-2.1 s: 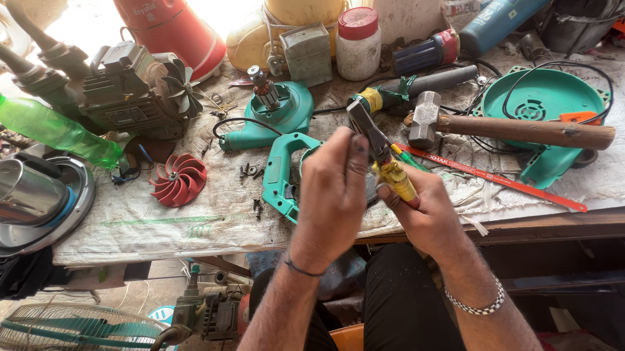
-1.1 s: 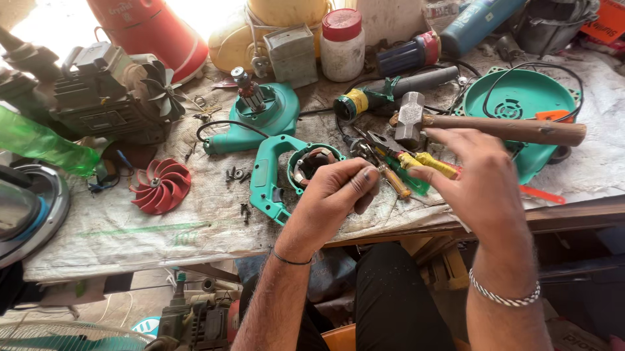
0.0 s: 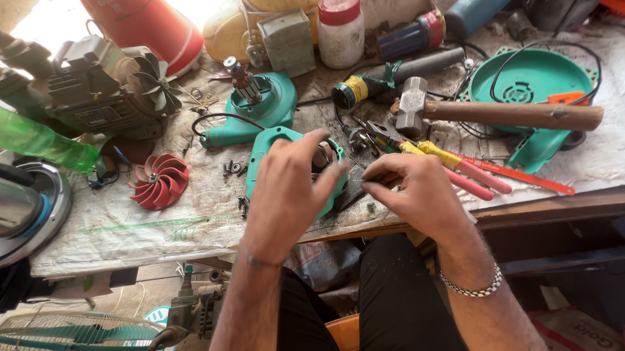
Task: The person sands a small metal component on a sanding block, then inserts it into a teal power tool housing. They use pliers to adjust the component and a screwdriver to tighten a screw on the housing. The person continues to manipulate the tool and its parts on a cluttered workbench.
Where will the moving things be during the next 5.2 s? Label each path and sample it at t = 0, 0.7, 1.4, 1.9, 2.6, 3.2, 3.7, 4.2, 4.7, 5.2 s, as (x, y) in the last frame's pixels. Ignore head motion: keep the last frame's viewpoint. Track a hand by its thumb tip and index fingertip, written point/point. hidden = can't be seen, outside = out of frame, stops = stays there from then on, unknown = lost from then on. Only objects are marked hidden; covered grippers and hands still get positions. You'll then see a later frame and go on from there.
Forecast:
small metal brush component with spring: hidden hidden hidden (347, 190) (338, 198) (337, 190) (343, 185) (350, 185) (358, 186) (354, 176)
left hand: (342, 173)/(322, 140) (338, 195)/(325, 127) (336, 193)/(319, 128) (335, 191)/(316, 130) (329, 191)/(307, 129) (328, 191)/(307, 130) (326, 193)/(305, 131) (333, 193)/(309, 128) (354, 188)/(353, 180) (339, 179)/(337, 171)
right hand: (367, 188)/(365, 176) (371, 184)/(358, 173) (369, 182)/(352, 173) (359, 196)/(355, 187) (344, 207)/(342, 191) (341, 197)/(346, 187) (349, 192)/(351, 186) (365, 192)/(362, 187) (365, 191)/(367, 177) (369, 186)/(367, 170)

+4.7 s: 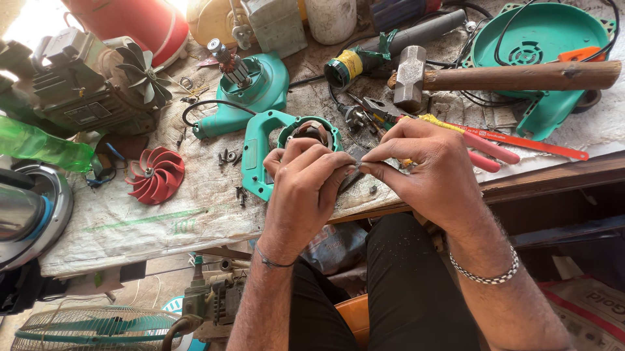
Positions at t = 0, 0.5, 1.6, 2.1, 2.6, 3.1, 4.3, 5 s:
small metal brush component with spring: (356, 167) (353, 156) (355, 160) (348, 162) (349, 162) (356, 165) (334, 164) (334, 165)
left hand: (353, 169)/(351, 160) (337, 160)/(334, 153) (343, 163)/(341, 157) (341, 167)/(343, 146) (343, 170)/(342, 159) (352, 182)/(313, 137) (320, 186)/(298, 107) (320, 189)/(298, 109)
right hand: (364, 171)/(366, 156) (368, 166)/(366, 149) (362, 168)/(361, 152) (358, 167)/(355, 153) (354, 171)/(351, 155) (359, 171)/(358, 159) (339, 172)/(339, 159) (343, 172)/(338, 159)

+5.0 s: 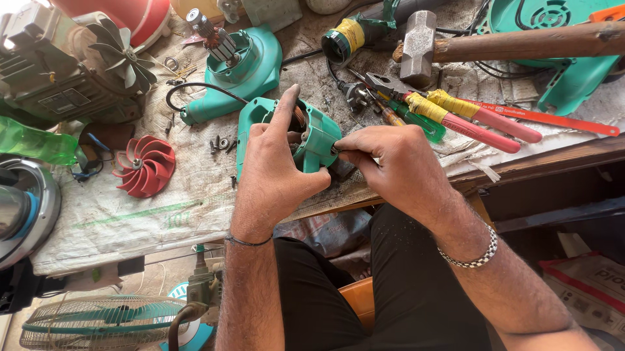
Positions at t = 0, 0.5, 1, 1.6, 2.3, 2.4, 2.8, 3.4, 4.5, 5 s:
left hand: (320, 175)/(293, 88) (322, 175)/(295, 90) (325, 177)/(296, 91) (327, 181)/(304, 92) (324, 177)/(304, 90) (324, 176)/(306, 91) (321, 177)/(305, 92) (323, 164)/(302, 87) stops
right hand: (345, 156)/(339, 143) (341, 160)/(337, 148) (343, 161)/(339, 150) (346, 156)/(343, 147) (345, 155)/(342, 144) (343, 156)/(342, 144) (343, 157)/(342, 145) (339, 159)/(338, 146) (338, 168)/(336, 152) (339, 166)/(341, 151)

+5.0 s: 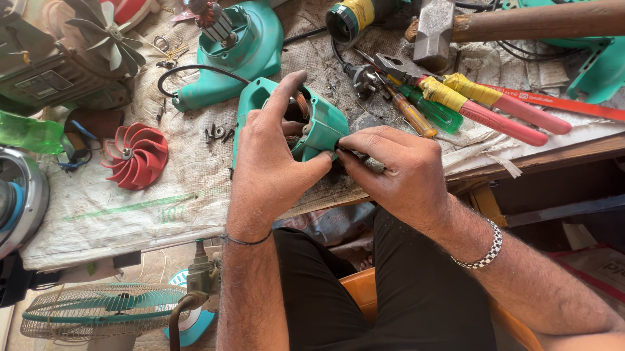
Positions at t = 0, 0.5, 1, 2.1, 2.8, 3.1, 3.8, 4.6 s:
teal motor housing with handle: (294, 121) (293, 121) (292, 122) (296, 133) (296, 133) (296, 133) (302, 128) (260, 117)
small metal brush component with spring: (338, 145) (344, 147) (354, 140) (386, 164) (199, 191) (195, 194) (195, 194) hidden
left hand: (326, 159)/(299, 72) (326, 159)/(299, 73) (327, 158)/(298, 72) (382, 176)/(373, 146) (211, 173)/(199, 169) (216, 175)/(193, 167) (271, 116)/(246, 112) (266, 130)/(213, 116)
right hand: (344, 157)/(346, 140) (348, 154)/(357, 145) (369, 141)/(373, 136) (418, 170)/(415, 145) (398, 91)/(406, 74) (401, 87)/(404, 74) (364, 162)/(369, 107) (375, 147)/(381, 73)

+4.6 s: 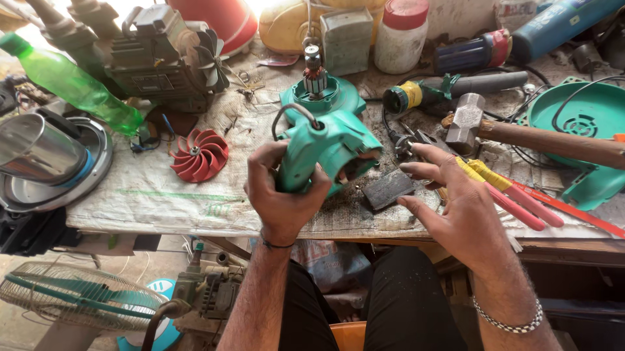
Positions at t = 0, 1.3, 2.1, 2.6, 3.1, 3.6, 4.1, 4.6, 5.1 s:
teal motor housing with handle: (327, 151) (365, 167) (366, 141) stops
small orange screwdriver: (434, 178) (434, 178) (434, 178) (457, 176) (419, 146) (396, 139) (442, 126) (429, 193) (429, 193)
left hand: (319, 163)/(286, 141) (362, 205)/(357, 198) (376, 126)/(354, 98) (357, 124)/(364, 127) (366, 118)/(373, 129) (369, 117)/(379, 123) (376, 117)/(381, 125) (367, 116)/(364, 122) (360, 115)/(371, 121)
right hand: (400, 201)/(418, 145) (430, 160)/(422, 131) (440, 205)/(457, 188) (459, 182)/(468, 163) (438, 134)/(437, 107) (400, 126)/(410, 87) (441, 122)/(462, 101) (459, 181)/(467, 172) (457, 201)/(474, 177)

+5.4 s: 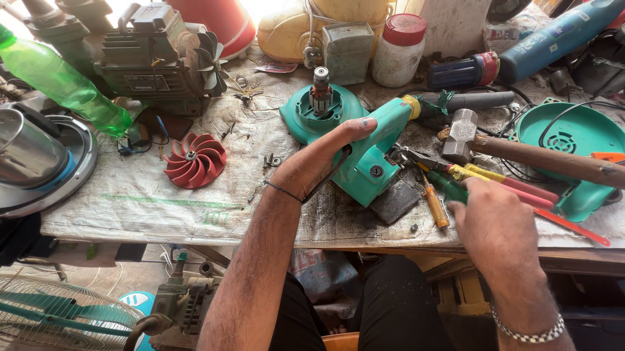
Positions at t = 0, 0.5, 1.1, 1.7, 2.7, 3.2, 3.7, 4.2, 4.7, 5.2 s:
teal motor housing with handle: (371, 154) (372, 154) (372, 153) (385, 143) (385, 143) (385, 143) (385, 143) (385, 143) (380, 141) (378, 140)
green-handled screwdriver: (449, 188) (518, 144) (549, 148) (456, 231) (488, 203) (481, 213) (499, 201) (469, 210) (492, 123) (472, 96)
left hand: (364, 125)/(369, 131) (368, 122)/(373, 135) (366, 121)/(370, 131) (383, 172)/(398, 146) (386, 222)/(416, 183) (380, 226)/(409, 202) (365, 214)/(374, 209) (391, 225)/(390, 212) (388, 178)/(365, 144) (387, 175)/(369, 150)
right hand: (450, 205)/(468, 190) (526, 150)/(534, 139) (556, 170)/(573, 147) (428, 230)/(458, 219) (474, 212)/(468, 188) (470, 223)/(462, 201) (475, 209)/(482, 189) (447, 222)/(459, 194) (435, 143)/(507, 87) (407, 123)/(467, 62)

